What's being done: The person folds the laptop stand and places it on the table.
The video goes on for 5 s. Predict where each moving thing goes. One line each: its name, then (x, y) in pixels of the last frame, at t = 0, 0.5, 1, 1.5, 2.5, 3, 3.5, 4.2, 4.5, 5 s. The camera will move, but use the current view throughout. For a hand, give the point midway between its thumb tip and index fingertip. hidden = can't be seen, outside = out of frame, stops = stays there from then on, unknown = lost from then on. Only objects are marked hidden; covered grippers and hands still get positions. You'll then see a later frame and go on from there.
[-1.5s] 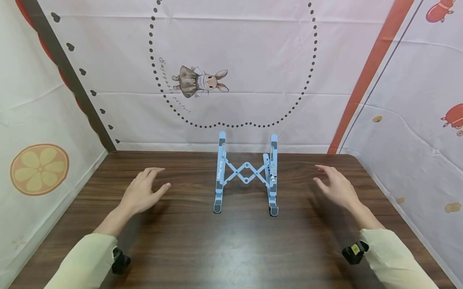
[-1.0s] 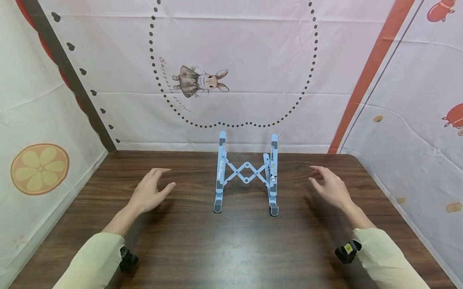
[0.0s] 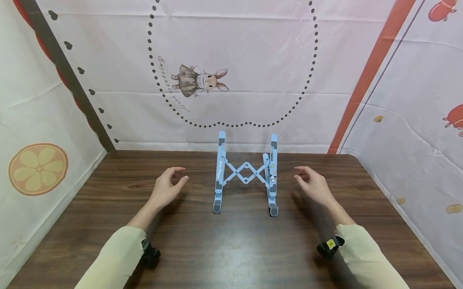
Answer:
light blue folding laptop stand: (246, 173) (246, 173) (246, 173) (246, 173) (246, 173) (244, 173) (240, 174) (233, 174) stops
left hand: (182, 173) (191, 174) (199, 174) (209, 175) (215, 174) (214, 175) (210, 176) (201, 177) stops
right hand: (294, 173) (284, 172) (277, 172) (274, 173) (272, 175) (271, 175) (266, 175) (258, 175) stops

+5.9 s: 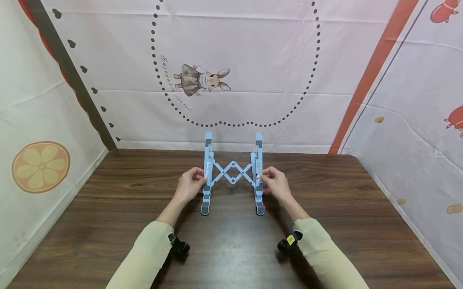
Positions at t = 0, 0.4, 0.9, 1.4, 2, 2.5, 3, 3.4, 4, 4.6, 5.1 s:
left hand: (202, 177) (203, 177) (205, 177) (207, 177) (209, 177) (211, 177) (214, 177) (216, 177) (219, 178) (222, 178) (224, 178)
right hand: (258, 176) (257, 176) (257, 176) (254, 176) (252, 176) (250, 176) (247, 176) (245, 176) (244, 177) (241, 176) (239, 176)

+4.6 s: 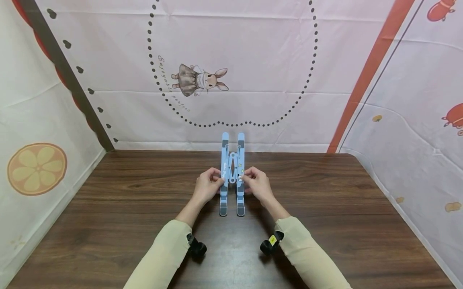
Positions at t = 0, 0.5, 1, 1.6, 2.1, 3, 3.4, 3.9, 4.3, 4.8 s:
left hand: (220, 178) (222, 178) (224, 178) (225, 178) (225, 179) (225, 179) (224, 179) (225, 187) (226, 197) (230, 201)

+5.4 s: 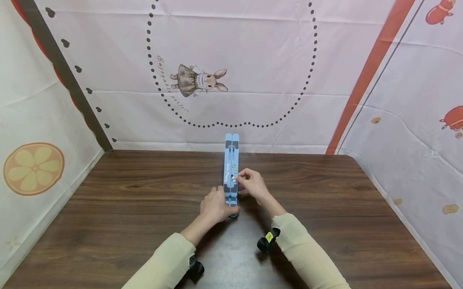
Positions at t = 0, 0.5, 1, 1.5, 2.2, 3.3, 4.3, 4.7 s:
light blue folding laptop stand: (231, 174) (233, 174) (235, 174) (237, 174) stops
left hand: (229, 202) (227, 201) (222, 196) (217, 196) (216, 194) (216, 194) (205, 189) (203, 186)
right hand: (233, 178) (234, 179) (235, 180) (235, 181) (259, 157) (260, 151) (262, 153) (260, 155)

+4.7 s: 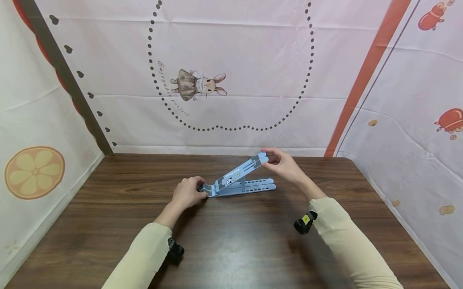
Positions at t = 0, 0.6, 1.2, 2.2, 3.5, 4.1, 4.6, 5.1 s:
left hand: (203, 188) (201, 185) (199, 182) (214, 183) (219, 183) stops
right hand: (259, 157) (258, 160) (258, 163) (258, 162) (259, 173) (262, 190) (262, 192) (262, 196)

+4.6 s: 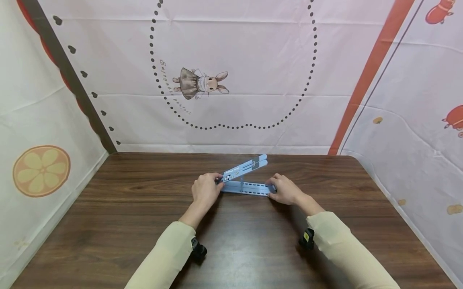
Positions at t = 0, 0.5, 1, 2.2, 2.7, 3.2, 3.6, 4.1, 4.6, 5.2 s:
right hand: (265, 190) (265, 195) (264, 199) (258, 206) (258, 207) (256, 210) (253, 214) (256, 216) (253, 219) (248, 222)

